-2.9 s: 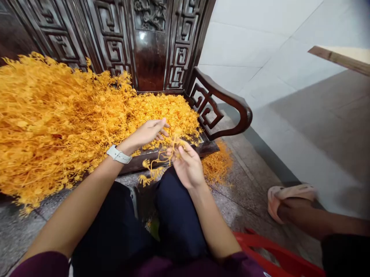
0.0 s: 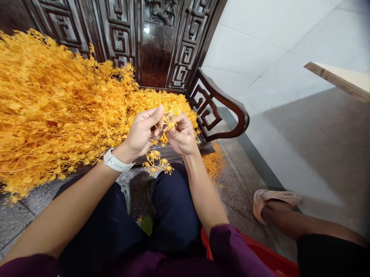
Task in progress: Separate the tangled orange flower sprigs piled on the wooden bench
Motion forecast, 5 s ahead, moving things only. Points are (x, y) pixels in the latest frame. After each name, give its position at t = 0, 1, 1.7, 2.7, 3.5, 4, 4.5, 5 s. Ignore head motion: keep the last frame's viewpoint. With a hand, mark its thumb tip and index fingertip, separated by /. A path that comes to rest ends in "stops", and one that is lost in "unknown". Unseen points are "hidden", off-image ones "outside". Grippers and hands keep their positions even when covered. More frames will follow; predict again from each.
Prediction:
orange flower sprig: (160, 144) (138, 138) (156, 136) (132, 134) (147, 140) (173, 126) (176, 136) (186, 176)
left hand: (166, 102)/(161, 126) (150, 88)/(153, 107) (168, 112)/(157, 126) (110, 75)/(124, 89) (145, 99)/(140, 108) (165, 112)/(154, 93) (178, 125)/(173, 137) (190, 153)/(178, 164)
right hand: (169, 130)/(171, 126) (188, 108)/(184, 110) (176, 114)/(172, 121) (154, 122)/(150, 136) (174, 112)/(175, 110) (180, 111)/(182, 114) (184, 114)/(186, 116) (202, 108)/(205, 115)

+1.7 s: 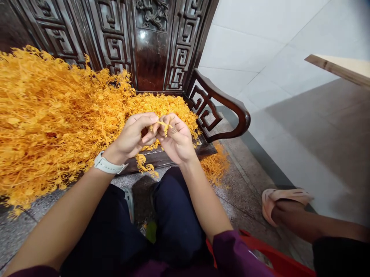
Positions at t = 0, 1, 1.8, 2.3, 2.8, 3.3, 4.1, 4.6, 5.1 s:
orange flower sprig: (150, 144) (128, 142) (144, 147) (169, 131) (173, 141) (184, 185) (149, 109) (145, 115) (140, 113)
left hand: (161, 119)/(151, 134) (102, 85)/(116, 98) (139, 106)/(135, 115) (159, 118)/(148, 99) (174, 130)/(170, 142) (186, 160)/(175, 172) (145, 108)/(149, 110) (143, 109)/(147, 115) (141, 109)/(142, 116)
right hand: (169, 121)/(167, 127) (148, 130)/(145, 143) (168, 118)/(170, 115) (175, 116)/(178, 118) (180, 118)/(182, 120) (198, 110)/(202, 117) (165, 70)/(164, 85) (148, 113)/(150, 113) (248, 66)/(213, 112)

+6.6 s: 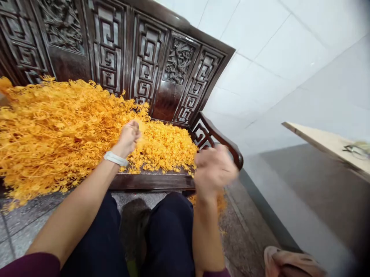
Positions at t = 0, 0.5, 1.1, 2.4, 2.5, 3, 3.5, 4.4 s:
orange flower sprig: (140, 133) (160, 146) (162, 149) (143, 135) (143, 135) (155, 140) (166, 146) (182, 155)
left hand: (145, 127)/(140, 124) (161, 135)/(156, 139) (160, 145)/(154, 151) (146, 126)/(141, 135) (145, 126)/(140, 135) (157, 132)/(151, 141) (166, 140)/(159, 150) (179, 158)/(165, 167)
right hand: (218, 147)/(210, 167) (157, 148)/(167, 133) (165, 140)/(165, 149) unknown

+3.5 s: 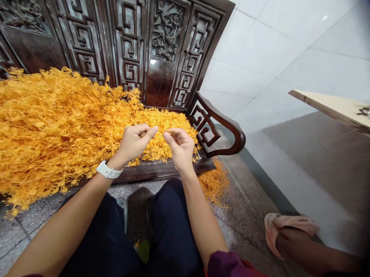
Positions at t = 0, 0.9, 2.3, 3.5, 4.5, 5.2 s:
orange flower sprig: (159, 135) (178, 142) (151, 129) hidden (157, 134) (148, 128)
left hand: (158, 128)/(151, 140) (174, 146)/(161, 157) unknown
right hand: (164, 134)/(165, 132) (190, 123)/(189, 129) (163, 135)/(165, 134) (177, 126)/(177, 126) (171, 129)/(168, 131) (165, 135)/(168, 134)

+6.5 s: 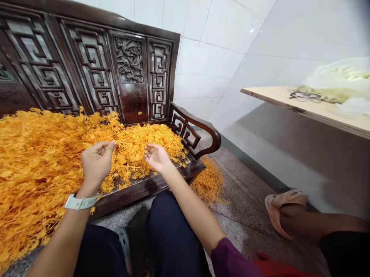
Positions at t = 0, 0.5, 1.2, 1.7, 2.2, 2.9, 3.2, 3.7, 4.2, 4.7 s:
orange flower sprig: (119, 152) (120, 153) (96, 149) (107, 168) (175, 181) hidden hidden hidden hidden hidden
branched orange flower sprig: hidden hidden hidden hidden hidden hidden (107, 124) (109, 123) (118, 119) (129, 113)
left hand: (115, 145)/(114, 148) (113, 142)/(114, 149) (96, 138)/(98, 145) (106, 141)/(107, 147) (161, 173)/(160, 164) (142, 167)/(142, 166) (121, 163)/(121, 162) (118, 161)/(119, 162) (122, 155)/(121, 150) (128, 127)/(116, 122)
right hand: (146, 145)/(148, 147) (132, 159)/(134, 157) (156, 187)/(169, 181) (147, 158)/(148, 152) (195, 174)/(191, 177) (216, 182)/(217, 189) (162, 154)/(162, 154) (115, 121)/(117, 123) unknown

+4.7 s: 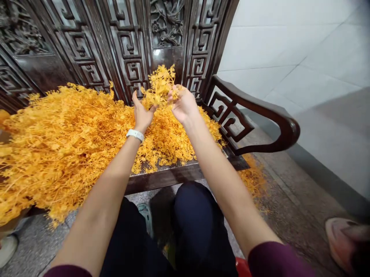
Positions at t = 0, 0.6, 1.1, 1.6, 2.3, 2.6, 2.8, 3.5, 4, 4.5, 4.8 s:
branched orange flower sprig: (162, 86) (197, 107) (198, 135) (160, 157) (162, 161) (170, 158) (159, 175) (162, 160) (178, 149) (143, 143) (156, 155)
left hand: (158, 105)/(145, 98) (106, 92)/(81, 77) (184, 131)/(174, 138) (145, 126)/(150, 130) (153, 144)/(157, 151) (161, 155)/(151, 160) (154, 157)/(145, 162) (154, 146)/(156, 152) (169, 151)/(170, 146) (145, 131)/(148, 132) (160, 139)/(161, 138)
right hand: (171, 84)/(175, 88) (204, 105)/(207, 102) (204, 145)/(198, 109) (174, 162)/(173, 155) (176, 151)/(181, 154) (190, 132)/(194, 136) (234, 107)/(226, 114) (174, 149)/(176, 148) (195, 127)/(202, 130) (214, 127)/(217, 123) (196, 127)/(199, 126)

